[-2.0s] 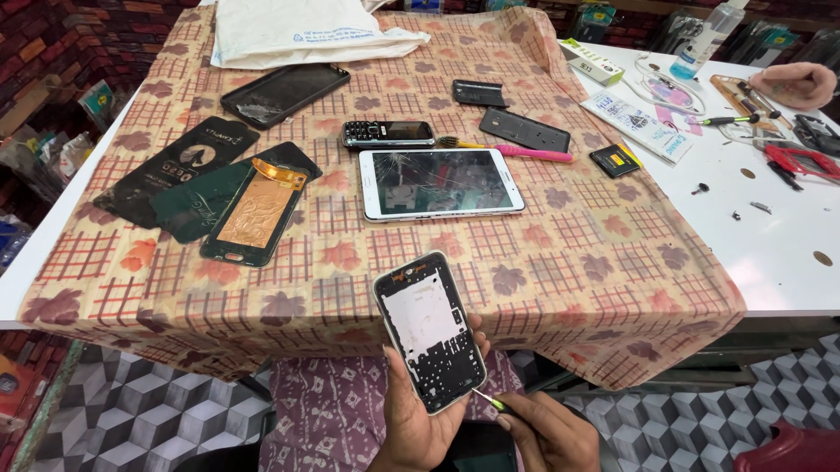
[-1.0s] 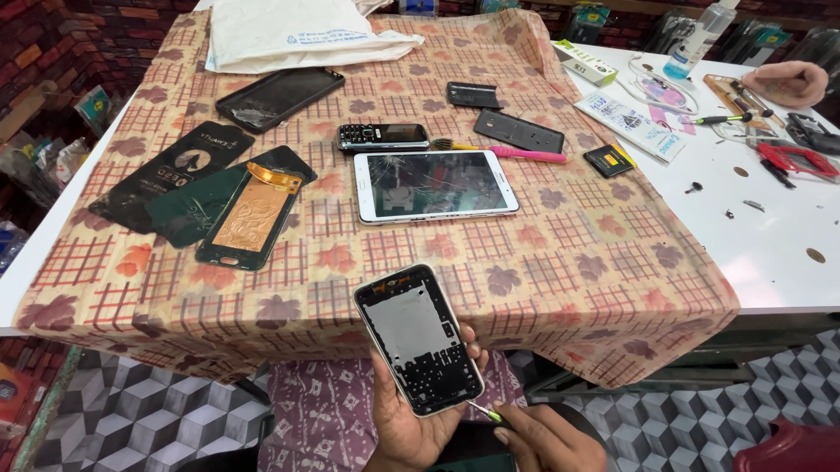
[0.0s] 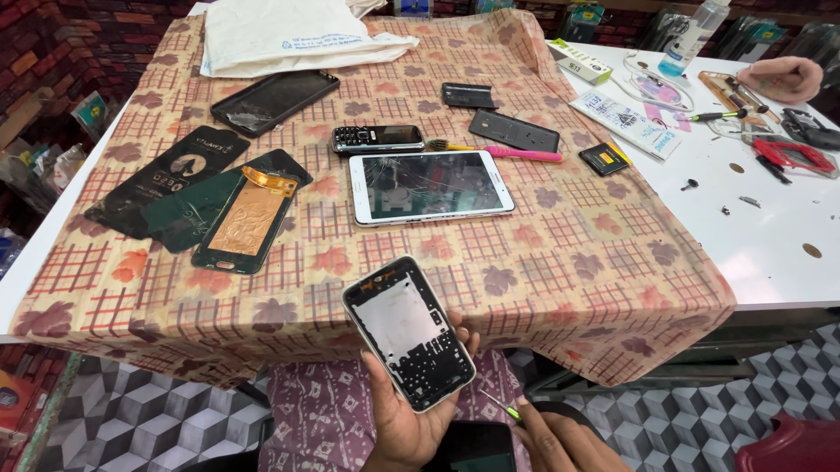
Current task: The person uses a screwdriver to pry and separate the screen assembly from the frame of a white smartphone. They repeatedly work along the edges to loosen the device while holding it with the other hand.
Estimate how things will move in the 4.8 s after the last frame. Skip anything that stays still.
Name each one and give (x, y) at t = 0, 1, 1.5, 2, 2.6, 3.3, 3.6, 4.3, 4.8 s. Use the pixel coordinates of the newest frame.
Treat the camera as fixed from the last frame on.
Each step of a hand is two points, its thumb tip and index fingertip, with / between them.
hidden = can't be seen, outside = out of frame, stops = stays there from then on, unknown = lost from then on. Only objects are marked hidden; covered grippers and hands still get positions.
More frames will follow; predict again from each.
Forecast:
white smartphone frame with black and grey interior: (409, 333) (454, 341) (492, 423) (485, 394) (482, 390) (485, 407) (486, 414) (479, 404) (452, 382)
green and black screwdriver: (522, 423) (558, 346) (559, 372) (568, 368) (553, 357) (558, 356) (559, 362) (576, 341) (558, 339)
left hand: (364, 353)/(434, 309) (381, 356)/(462, 324) (459, 434)/(502, 409) (449, 373)/(505, 363) (454, 372)/(502, 366) (464, 373)/(498, 394) (471, 381)/(504, 408) (458, 377)/(499, 394) (415, 353)/(472, 347)
right hand: (518, 428)/(523, 399) (532, 358)/(527, 346) (532, 385)/(532, 379) (580, 372)/(564, 343) (570, 371)/(542, 344) (552, 359)/(548, 341) (558, 365)/(554, 351) (568, 356)/(565, 333) (556, 357)/(551, 321)

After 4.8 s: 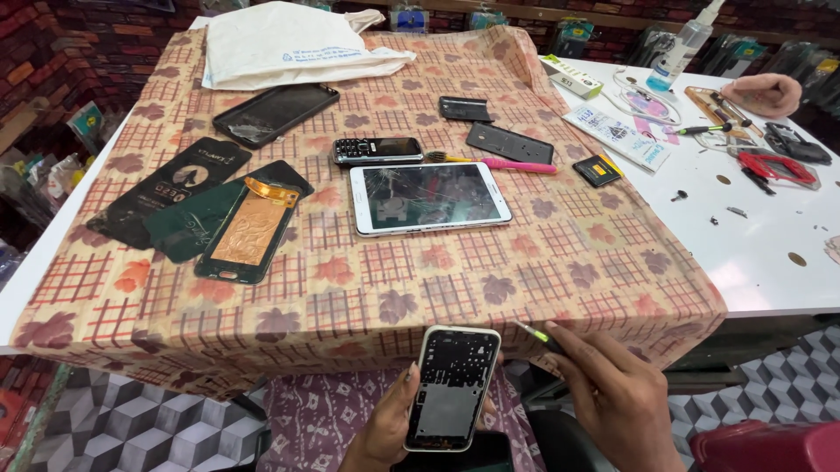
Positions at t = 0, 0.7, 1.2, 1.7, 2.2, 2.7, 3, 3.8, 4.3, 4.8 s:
white smartphone frame with black and grey interior: (451, 389) (445, 386) (454, 387) (467, 390) (473, 392) (476, 392) (476, 394) (468, 386) stops
green and black screwdriver: (555, 346) (548, 358) (572, 375) (588, 380) (587, 338) (582, 324) (581, 323) (568, 378) (524, 439) (578, 344)
left hand: (414, 361)/(470, 355) (397, 357)/(462, 345) (410, 359)/(477, 354) (429, 370)/(480, 369) (437, 373)/(474, 374) (445, 367)/(491, 392) (448, 370)/(490, 388) (442, 367)/(487, 370) (428, 406)/(439, 376) (442, 401)/(449, 376)
right hand: (553, 364)/(548, 329) (550, 363)/(561, 342) (527, 366)/(538, 349) (543, 363)/(567, 353) (547, 344)/(557, 327) (546, 335)/(546, 324) (547, 334)/(546, 324) (530, 359)/(539, 346) (498, 372)/(506, 365) (536, 346)/(540, 329)

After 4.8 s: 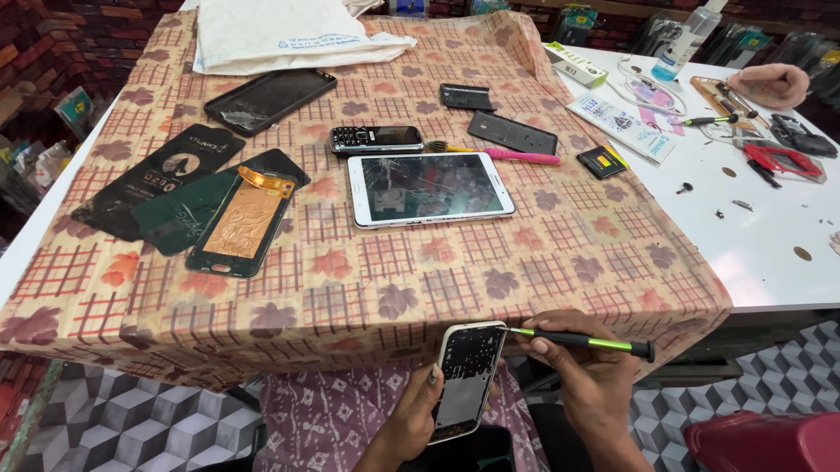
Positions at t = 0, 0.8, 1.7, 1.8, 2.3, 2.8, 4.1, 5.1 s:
white smartphone frame with black and grey interior: (466, 382) (473, 396) (475, 389) (477, 390) (481, 396) (485, 409) (478, 400) (482, 411)
green and black screwdriver: (581, 341) (580, 319) (621, 364) (601, 356) (575, 333) (567, 317) (586, 352) (568, 325)
left hand: (440, 396)/(448, 372) (447, 384)/(475, 377) (451, 363)/(499, 377) (454, 363)/(501, 377) (460, 373)/(499, 389) (467, 383)/(499, 413) (458, 375)/(500, 389) (460, 389)/(494, 392)
right hand: (539, 342)/(543, 325) (544, 331)/(539, 323) (573, 356)/(609, 336) (563, 353)/(614, 336) (543, 338)/(582, 315) (543, 332)/(568, 297) (551, 357)/(577, 337) (549, 338)/(559, 310)

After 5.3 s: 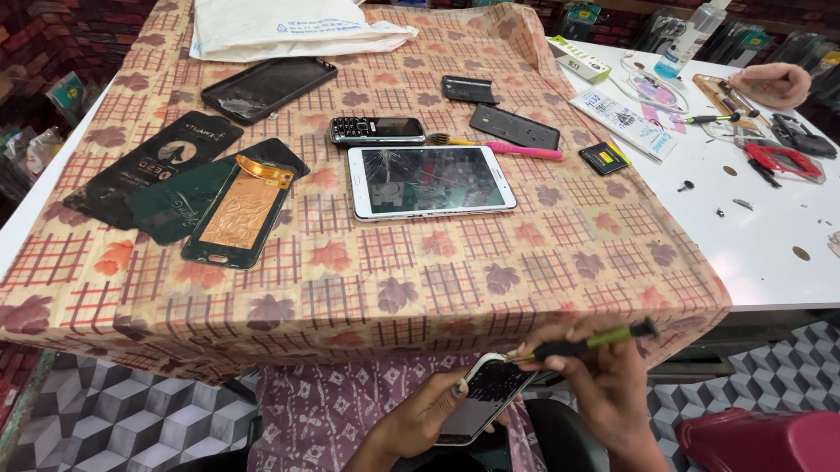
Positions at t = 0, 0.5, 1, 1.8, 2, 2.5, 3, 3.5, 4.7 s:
white smartphone frame with black and grey interior: (482, 400) (481, 410) (486, 419) (478, 424) (476, 419) (469, 411) (462, 411) (459, 409) (468, 412)
green and black screwdriver: (581, 345) (574, 363) (550, 375) (529, 376) (542, 386) (577, 389) (559, 399) (543, 405) (560, 340)
left hand: (460, 387)/(493, 377) (459, 389)/(488, 386) (463, 382)/(489, 384) (481, 438)/(476, 402) (476, 418)/(479, 384) (456, 383)/(502, 381) (449, 376)/(495, 377) (444, 371)/(489, 377) (437, 371)/(469, 378)
right hand: (554, 355)/(570, 334) (547, 372)/(562, 348) (533, 381)/(539, 354) (517, 389)/(523, 360) (526, 393)/(542, 367) (547, 385)/(571, 364) (535, 388)/(553, 370) (509, 391)/(536, 378) (536, 350)/(546, 326)

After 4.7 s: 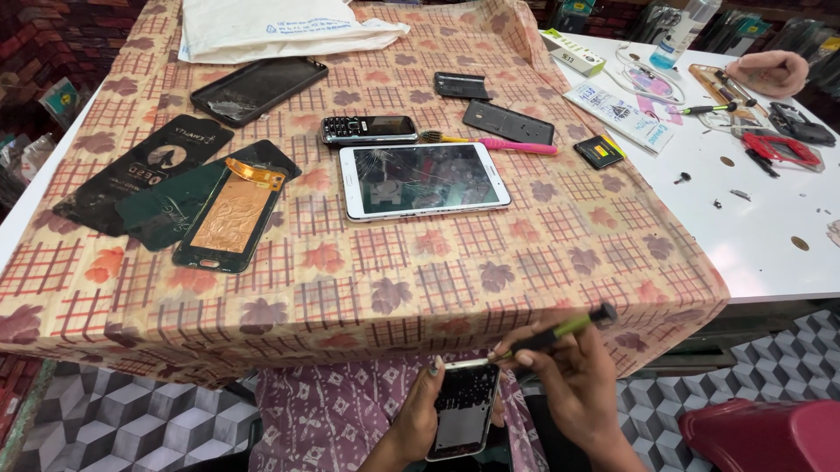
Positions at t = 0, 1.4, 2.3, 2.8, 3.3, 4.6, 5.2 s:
green and black screwdriver: (553, 336) (552, 337) (542, 318) (576, 345) (558, 360) (546, 329) (545, 386)
left hand: (432, 368)/(465, 375) (422, 395)/(429, 356) (433, 368)/(493, 396) (416, 348)/(490, 375) (415, 347)/(482, 368) (414, 348)/(486, 387) (413, 350)/(480, 377)
right hand: (529, 346)/(539, 322) (524, 349)/(540, 325) (529, 334)/(533, 311) (543, 354)/(565, 328) (526, 364)/(550, 342) (525, 343)/(540, 312) (521, 378)/(546, 359)

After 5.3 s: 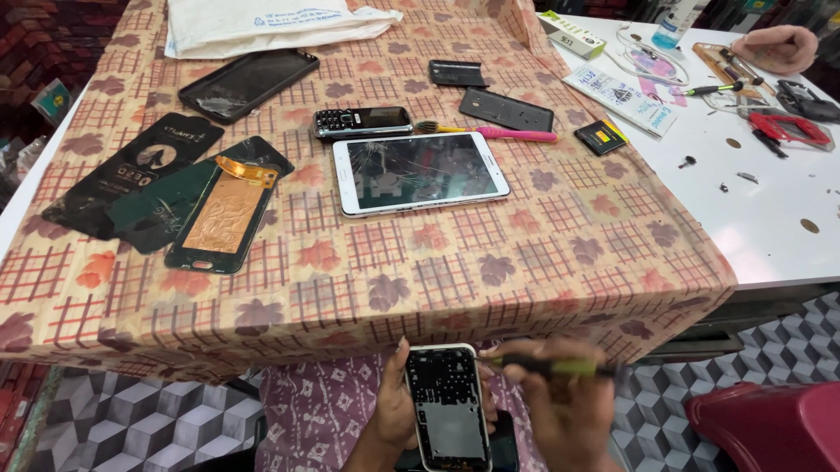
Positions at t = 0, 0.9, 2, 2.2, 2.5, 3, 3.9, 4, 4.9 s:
white smartphone frame with black and grey interior: (448, 408) (446, 405) (437, 387) (443, 387) (452, 385) (455, 386) (448, 387) (449, 387) (460, 400)
green and black screwdriver: (550, 366) (529, 383) (556, 343) (552, 342) (578, 387) (555, 376) (551, 380) (548, 380) (552, 320)
left hand: (407, 341)/(477, 370) (427, 355)/(476, 368) (355, 353)/(459, 348) (358, 357)/(464, 345) (371, 356)/(474, 344) (380, 358)/(477, 348) (376, 353)/(465, 348) (376, 353)/(461, 345) (439, 386)/(445, 362)
right hand: (519, 364)/(544, 343) (509, 380)/(521, 357) (529, 356)/(546, 329) (536, 357)/(538, 333) (543, 373)/(567, 362) (522, 368)/(550, 353) (513, 376)/(539, 359) (510, 376)/(534, 358) (532, 333)/(537, 316)

